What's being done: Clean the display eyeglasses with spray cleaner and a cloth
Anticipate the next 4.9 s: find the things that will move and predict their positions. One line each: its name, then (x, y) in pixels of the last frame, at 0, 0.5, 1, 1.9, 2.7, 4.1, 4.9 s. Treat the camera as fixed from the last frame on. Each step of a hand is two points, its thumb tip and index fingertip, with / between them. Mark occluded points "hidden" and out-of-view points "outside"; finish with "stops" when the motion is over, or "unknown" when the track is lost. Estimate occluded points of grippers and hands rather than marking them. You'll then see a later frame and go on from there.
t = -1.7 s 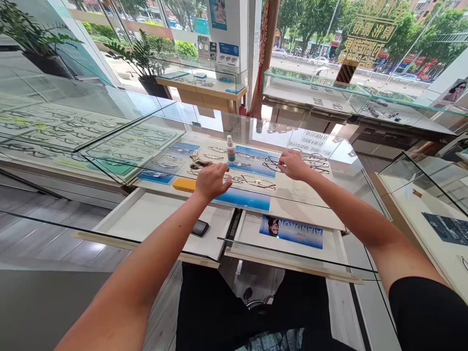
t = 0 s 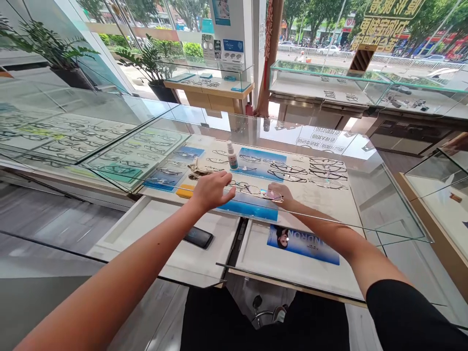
thin metal-framed eyeglasses: hidden hidden hidden (301, 218) (289, 161) stops
left hand: (233, 187)/(228, 187) (232, 190)/(225, 190) (232, 189)/(229, 187) (238, 176)/(220, 162) (239, 169)/(221, 154) stops

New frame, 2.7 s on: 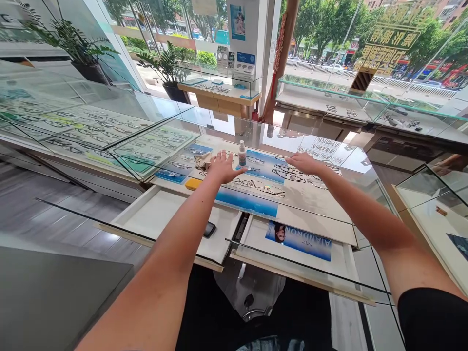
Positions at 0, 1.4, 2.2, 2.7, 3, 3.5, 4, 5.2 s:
small spray cleaner bottle: (242, 154) (242, 154) (242, 154) (242, 154) (242, 154) (242, 154) (222, 152) (214, 153)
dark-rimmed eyeglasses: hidden hidden hidden hidden (247, 183) (260, 223) (268, 228) (246, 163)
left hand: (246, 167)/(230, 153) (246, 168)/(230, 155) (245, 169)/(230, 155) (244, 169)/(230, 156) (245, 167)/(232, 154) (245, 165)/(237, 154) (230, 158)/(227, 157) (223, 158)/(219, 158)
right hand: (285, 158)/(286, 165) (242, 193)/(243, 188) (247, 173)/(247, 175) (245, 173)/(245, 174) (243, 182)/(245, 181) (265, 224)/(266, 227) (278, 228)/(281, 231) (250, 163)/(252, 167)

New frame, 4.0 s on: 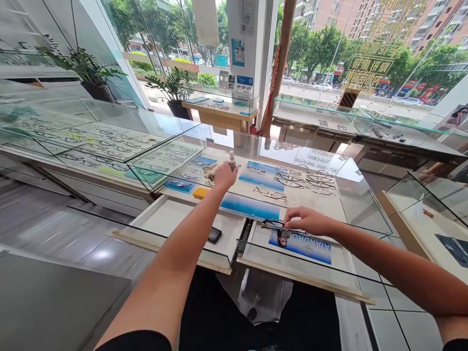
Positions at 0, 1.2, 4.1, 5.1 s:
dark-rimmed eyeglasses: (275, 225) (251, 171) (256, 173) (256, 173)
thin wire-rimmed eyeglasses: hidden hidden (254, 189) (254, 171)
right hand: (283, 225)/(286, 229) (254, 172)/(256, 175) (242, 188)/(244, 183) (270, 186)/(267, 181)

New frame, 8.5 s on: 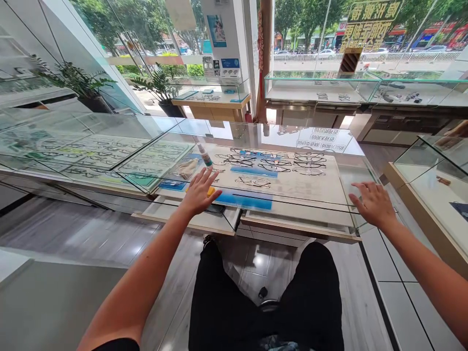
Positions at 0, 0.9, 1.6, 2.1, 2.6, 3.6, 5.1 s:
glass-fronted drawer with phone: (190, 214) (193, 199) stops
glass-fronted drawer with blue poster: (296, 224) (294, 215) stops
left hand: (222, 190)/(218, 172) (226, 173)/(225, 173) (217, 168)/(220, 173) (213, 169)/(217, 176) (211, 169)/(216, 176) (212, 168)/(216, 173) (232, 190)/(228, 175)
right hand: (350, 194)/(351, 185) (355, 192)/(353, 185) (359, 191)/(353, 187) (361, 192)/(355, 189) (361, 192)/(355, 191) (345, 197)/(351, 187) (345, 202)/(350, 180)

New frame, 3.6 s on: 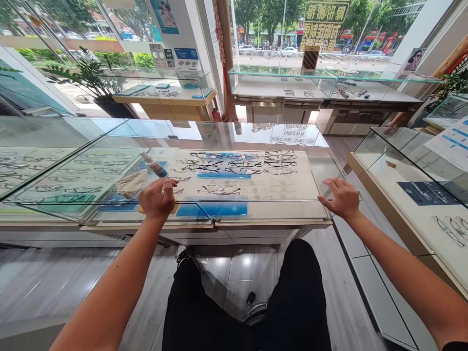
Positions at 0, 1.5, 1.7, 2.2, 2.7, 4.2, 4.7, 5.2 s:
left hand: (167, 181)/(176, 186) (198, 203)/(191, 186) (199, 203)/(192, 186) (199, 203)/(190, 181) (190, 201)/(184, 184) (183, 203)/(178, 184) (178, 210)/(175, 190) (179, 211)/(176, 190)

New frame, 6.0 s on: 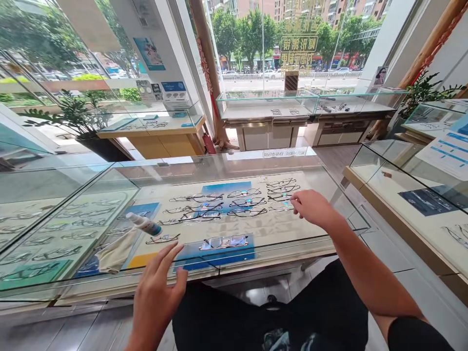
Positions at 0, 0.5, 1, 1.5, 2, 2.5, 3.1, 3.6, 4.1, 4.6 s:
round thin-framed eyeglasses: (285, 206) (284, 206) (284, 208) (253, 161) (255, 170) (250, 168) (256, 172) (247, 169) (246, 169) (255, 172)
left hand: (182, 263)/(185, 241) (223, 240)/(226, 239) (227, 231)/(227, 235) (249, 162)/(250, 166) (253, 174)/(253, 177) (249, 171)/(249, 175) (256, 176)/(255, 179) (249, 170)/(248, 174) (248, 170)/(248, 174) (240, 179)/(244, 177)
right hand: (296, 204)/(293, 214) (294, 203)/(290, 211) (291, 203)/(297, 215) (253, 172)/(255, 173) (258, 177)/(260, 179) (278, 160)/(277, 158) (260, 175)/(266, 176) (272, 174)/(273, 170) (263, 179)/(262, 174) (253, 186)/(250, 177)

